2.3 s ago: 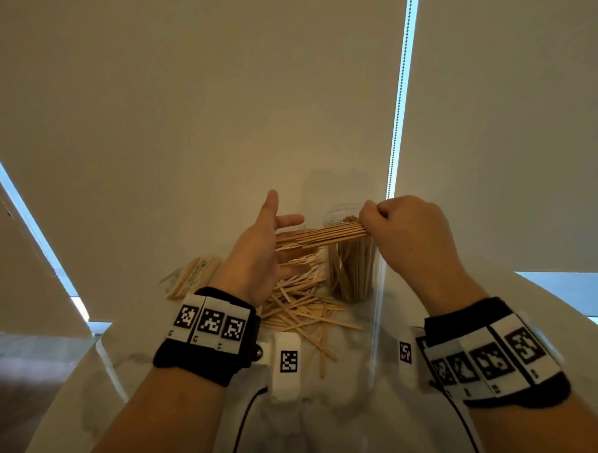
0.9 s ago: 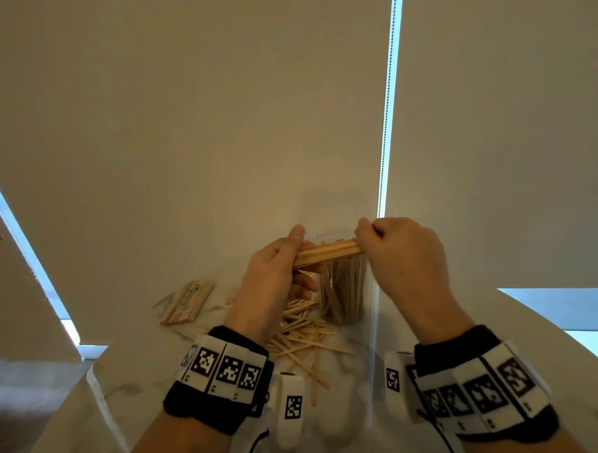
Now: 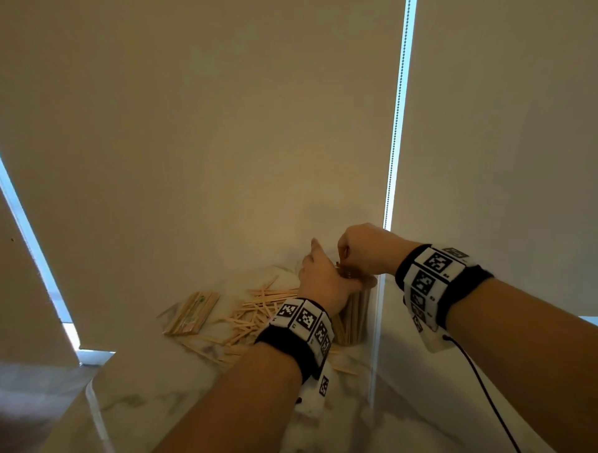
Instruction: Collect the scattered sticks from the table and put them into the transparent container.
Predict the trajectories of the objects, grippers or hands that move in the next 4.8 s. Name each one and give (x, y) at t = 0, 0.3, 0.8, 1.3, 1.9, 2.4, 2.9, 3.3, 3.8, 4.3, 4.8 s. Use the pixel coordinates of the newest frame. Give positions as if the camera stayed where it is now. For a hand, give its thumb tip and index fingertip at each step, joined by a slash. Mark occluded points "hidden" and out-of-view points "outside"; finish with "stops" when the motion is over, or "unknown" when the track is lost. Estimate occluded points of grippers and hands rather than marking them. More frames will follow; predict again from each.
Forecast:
bundle of wooden sticks: hidden hidden hidden hidden (277, 354) (285, 374) (300, 385) (315, 387) (327, 326) (281, 294) (267, 281)
left hand: (375, 281)/(313, 240) (370, 285)/(322, 246) (370, 287)/(322, 246) (372, 287)/(324, 246) (246, 371)/(251, 329) (275, 405)/(268, 364) (270, 393)/(274, 379) (264, 402)/(272, 382) (275, 342)/(262, 362) (303, 290)/(300, 295) (276, 280)/(287, 297)
right hand: (338, 263)/(344, 265) (349, 252)/(353, 259) (351, 254)/(342, 255) (328, 237)/(344, 254) (282, 393)/(312, 364) (312, 388)/(317, 362) (336, 406)/(334, 399) (364, 417)/(360, 401) (366, 353)/(368, 364) (293, 351)/(283, 332) (293, 322)/(311, 343)

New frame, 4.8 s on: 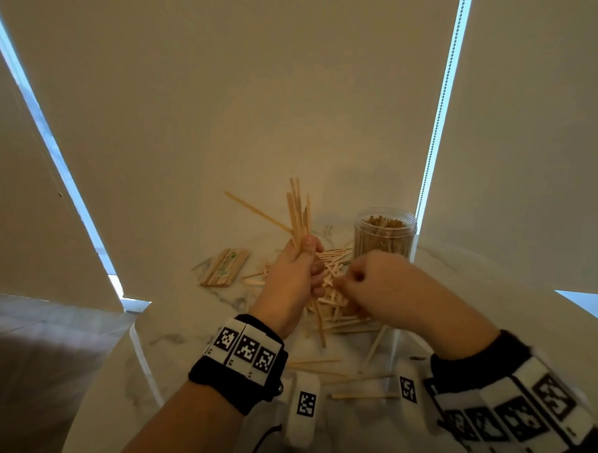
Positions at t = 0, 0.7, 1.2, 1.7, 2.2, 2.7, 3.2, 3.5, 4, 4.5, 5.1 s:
bundle of wooden sticks: (301, 235) (358, 254) (304, 253) (311, 252) (357, 257) (351, 248) (407, 198) (382, 222) (376, 234) hidden hidden
left hand: (310, 235)/(322, 252) (374, 256)/(354, 289) (294, 223)/(310, 242) (306, 219)/(307, 220) (366, 207)/(366, 231) (341, 215)/(339, 255) (400, 223)/(355, 198) (408, 250)/(362, 206) (400, 252)/(361, 208) (339, 323)/(314, 308) (306, 368)/(312, 363)
right hand: (328, 276)/(346, 297) (363, 210)/(345, 200) (327, 304)/(330, 305) (321, 274)/(325, 289) (357, 263)/(375, 277) (365, 222)/(374, 253) (425, 171)/(441, 191) (369, 212)/(380, 208) (365, 216)/(369, 228) (366, 298)/(373, 309) (365, 401)/(373, 359)

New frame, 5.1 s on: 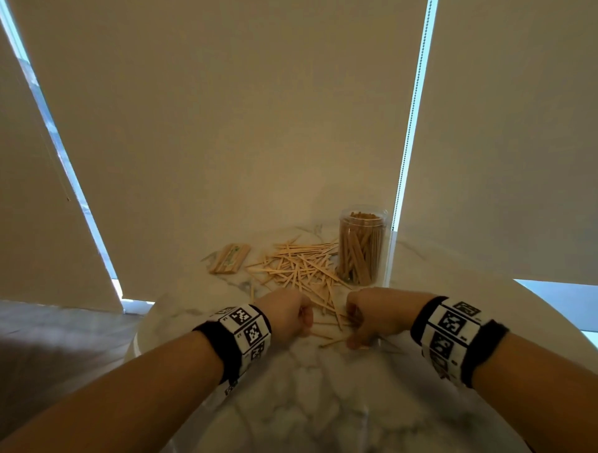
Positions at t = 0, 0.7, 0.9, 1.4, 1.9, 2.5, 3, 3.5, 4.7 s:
bundle of wooden sticks: (329, 333) (333, 334) (332, 333) (370, 322) (388, 244) (326, 208) (304, 228) (322, 212) (260, 245)
left hand: (303, 328)/(307, 325) (307, 344)/(307, 333) (308, 333)/(306, 328) (288, 259)/(288, 282) (282, 221)/(294, 225) (331, 181)/(338, 203) (283, 198)/(296, 203) (318, 195)/(333, 204) (247, 199)/(255, 199)
right hand: (348, 347)/(354, 321) (367, 336)/(365, 334) (366, 335)/(366, 333) (378, 329)/(389, 340) (381, 243)/(386, 257) (325, 216)/(329, 227) (313, 242)/(319, 257) (319, 215)/(314, 226) (315, 314)/(352, 307)

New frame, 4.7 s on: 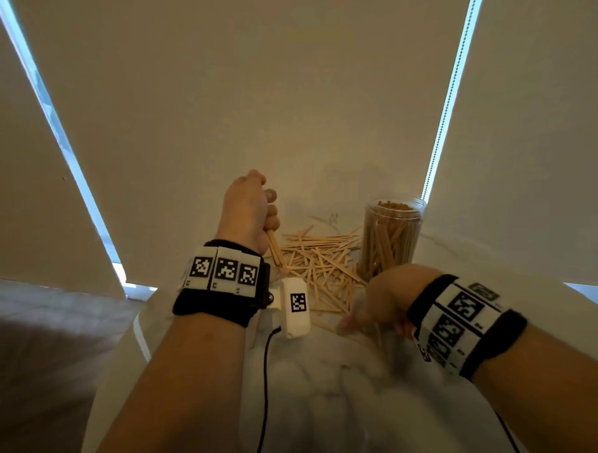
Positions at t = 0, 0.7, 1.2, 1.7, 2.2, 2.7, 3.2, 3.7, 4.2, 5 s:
bundle of wooden sticks: (272, 238) hidden hidden hidden (338, 261) (286, 261) (286, 278) (289, 282) (299, 277) (306, 286)
left hand: (257, 182)/(267, 182) (276, 302)/(259, 301) (304, 317)/(289, 314) (307, 287)/(308, 301) (340, 230)/(343, 254) (287, 225)/(296, 243) (291, 232)/(300, 249) (295, 235)/(303, 252) (301, 232)/(311, 244) (312, 246)/(320, 259)
right hand: (338, 326)/(380, 317) (352, 328)/(363, 321) (377, 338)/(377, 321) (385, 324)/(399, 338) (342, 273)/(347, 280) (322, 271)/(340, 271) (328, 294)/(337, 294) (306, 346)/(330, 318) (345, 332)/(351, 319) (365, 340)/(364, 314)

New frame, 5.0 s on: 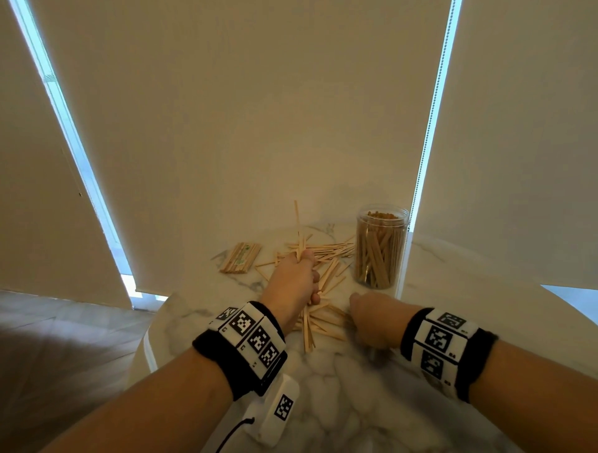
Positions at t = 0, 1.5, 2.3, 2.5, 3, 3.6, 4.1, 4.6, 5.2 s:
bundle of wooden sticks: (304, 285) (327, 231) (336, 215) (340, 228) (362, 234) (362, 218) (378, 228) (362, 221) (393, 208)
left hand: (308, 250)/(316, 262) (316, 204)/(329, 215) (331, 173)/(327, 182) (314, 177)/(330, 184) (365, 194)/(379, 214) (342, 186)/(351, 212) (380, 195)/(358, 238) (355, 192)/(357, 223) (413, 224)/(356, 192)
right hand: (356, 332)/(355, 311) (328, 235)/(335, 232) (342, 229)/(350, 248) (333, 238)/(343, 244) (356, 236)/(352, 227) (383, 213)/(388, 225) (361, 237)/(375, 234) (375, 194)/(383, 228) (388, 188)/(409, 192)

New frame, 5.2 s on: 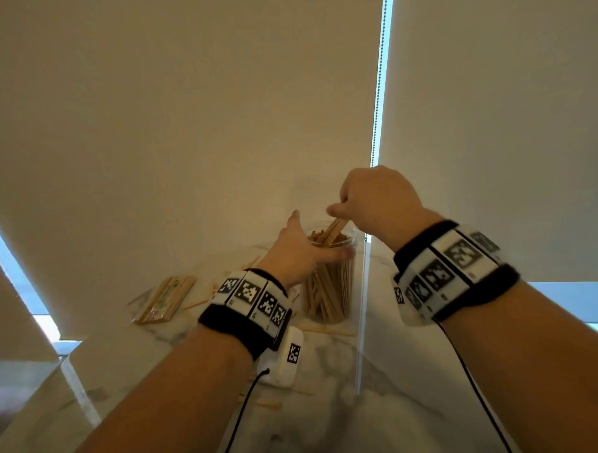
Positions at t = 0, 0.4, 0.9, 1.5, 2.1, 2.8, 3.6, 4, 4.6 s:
bundle of wooden sticks: (335, 229) (324, 238) (320, 239) (317, 239) hidden hidden hidden hidden hidden
small bunch of wooden sticks: hidden hidden hidden hidden (232, 386) (249, 378) (259, 365) (262, 319) (241, 292)
left hand: (359, 249)/(294, 210) (351, 254)/(304, 220) (349, 257)/(302, 222) (349, 256)/(298, 220) (220, 402)/(224, 340) (224, 387)/(231, 359) (253, 375)/(240, 371) (226, 332)/(212, 351) (241, 262)/(254, 290)
right hand: (327, 205)/(351, 208) (316, 232)/(331, 227) (325, 233)/(328, 238) (315, 225)/(331, 244) (282, 269)/(292, 275) (273, 343)/(283, 336) (277, 370)/(279, 357) (325, 330)/(322, 339) (241, 318)/(239, 317)

